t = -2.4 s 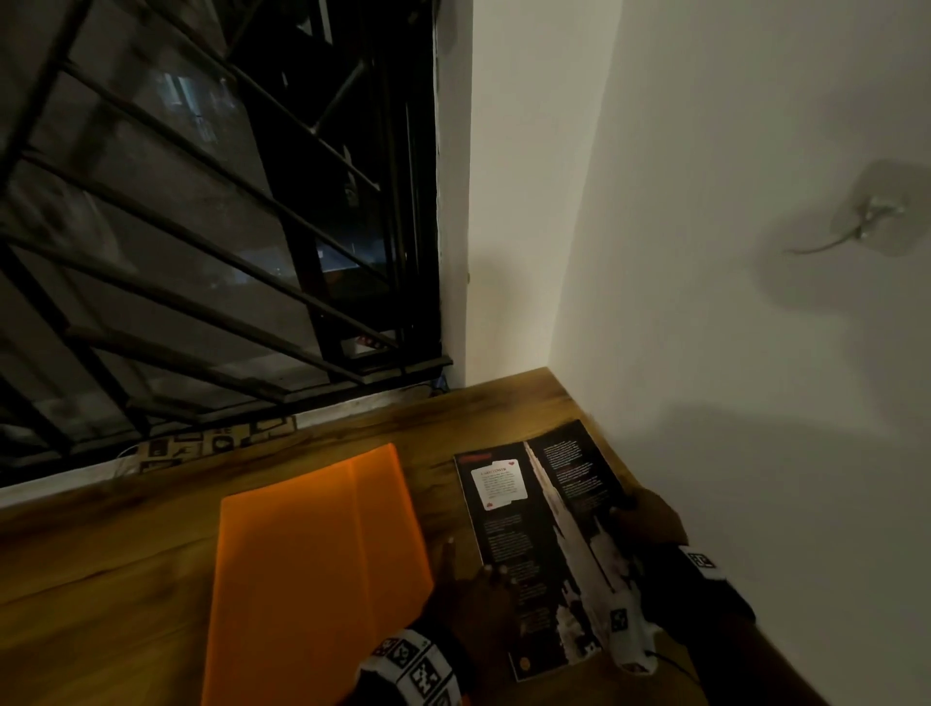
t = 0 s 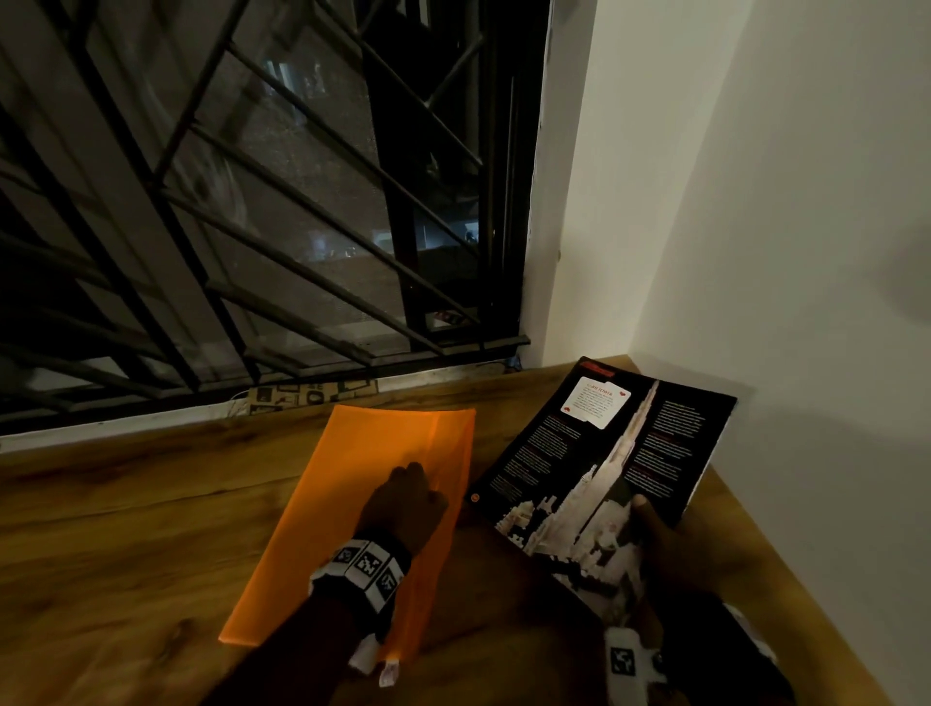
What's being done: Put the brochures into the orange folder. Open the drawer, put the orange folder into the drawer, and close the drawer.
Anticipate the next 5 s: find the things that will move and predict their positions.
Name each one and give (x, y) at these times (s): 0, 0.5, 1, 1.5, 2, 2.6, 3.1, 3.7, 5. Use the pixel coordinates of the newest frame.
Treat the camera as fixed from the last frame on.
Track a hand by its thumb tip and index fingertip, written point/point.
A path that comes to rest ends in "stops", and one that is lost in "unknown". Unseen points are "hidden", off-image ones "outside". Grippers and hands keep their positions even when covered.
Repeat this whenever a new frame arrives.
black brochure with skyscraper picture: (604, 473) (521, 499) (489, 509) (433, 509) (410, 515) (405, 515) (409, 525) (530, 553) (564, 572)
translucent orange folder: (367, 517) (363, 505) (382, 502) (391, 520) (398, 518) (403, 514) (409, 529) (530, 558) (568, 576)
left hand: (435, 486)/(419, 476) (434, 488)/(411, 458) (438, 508)/(428, 455) (470, 566)/(456, 504) (478, 534)/(464, 521) (488, 539)/(484, 544) (415, 582)/(379, 524) outside/(517, 662) outside
right hand: (633, 487)/(628, 502) (552, 507)/(550, 497) (516, 513)/(509, 505) (497, 493)/(486, 511) (494, 520)/(482, 523) (500, 519)/(491, 529) (485, 549)/(483, 556) (623, 651)/(620, 576) outside

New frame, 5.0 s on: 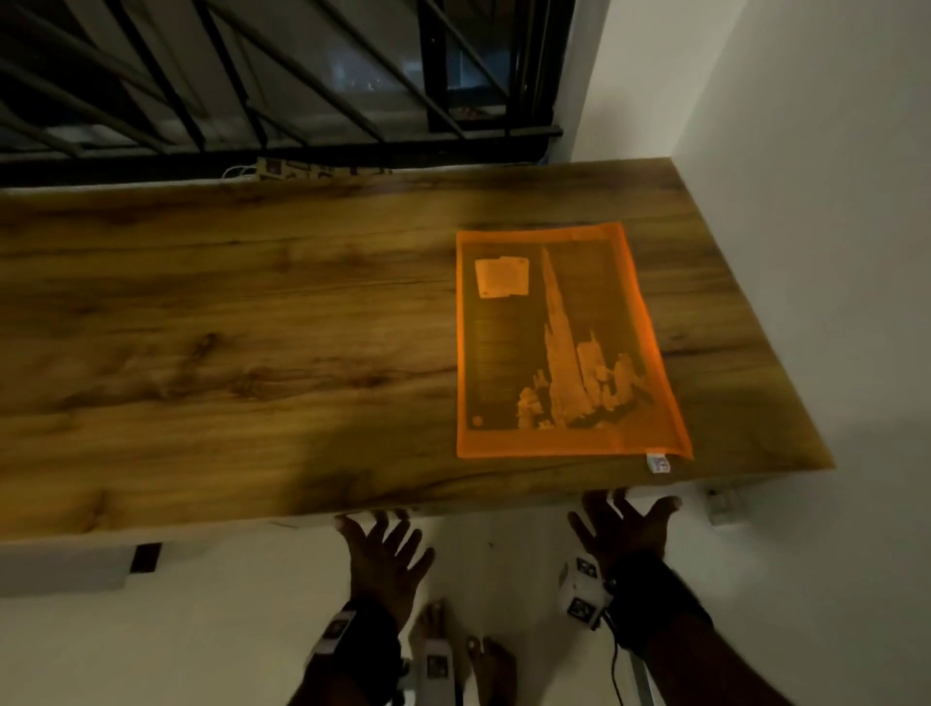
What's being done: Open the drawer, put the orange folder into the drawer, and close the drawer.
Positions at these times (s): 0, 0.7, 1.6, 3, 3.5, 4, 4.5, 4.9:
black brochure with skyscraper picture: (556, 335) (556, 335) (556, 335) (574, 360) (590, 380) (613, 559) outside outside
translucent orange folder: (559, 338) (559, 338) (559, 338) (578, 364) (594, 384) (618, 563) outside outside
wooden desk drawer: (509, 502) (527, 514) (531, 577) (525, 557) stops
left hand: (337, 516)/(388, 515) (316, 638)/(387, 606) outside (516, 525)/(512, 451) (497, 502)/(488, 474) (361, 503)/(379, 500) (367, 686)/(393, 644) outside/(391, 680)
right hand: (678, 492)/(609, 477) (712, 597)/(633, 570) outside (654, 426)/(642, 411) (624, 458)/(615, 470) (714, 604)/(704, 581) outside (701, 661)/(682, 626)

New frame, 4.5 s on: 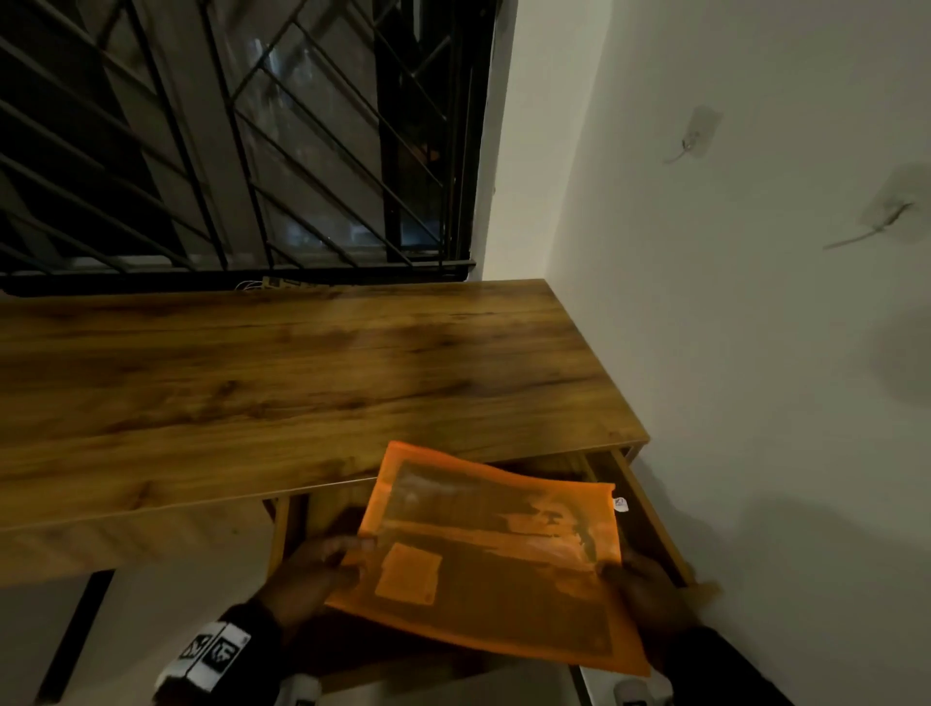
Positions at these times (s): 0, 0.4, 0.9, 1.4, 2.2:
black brochure with skyscraper picture: (495, 553) (483, 560) (482, 519) (498, 475) (498, 475)
translucent orange folder: (495, 553) (483, 557) (482, 519) (499, 475) (499, 475)
wooden desk drawer: (483, 571) (483, 571) (483, 571) (473, 570) (465, 534)
left hand: (356, 585)/(375, 551) (360, 612)/(371, 592) (401, 592)/(366, 561) (438, 633)/(419, 622) (380, 598)/(376, 514)
right hand: (602, 561)/(583, 552) (577, 546)/(566, 532) (565, 542)/(549, 539) (583, 580)/(582, 588) (579, 538)/(590, 469)

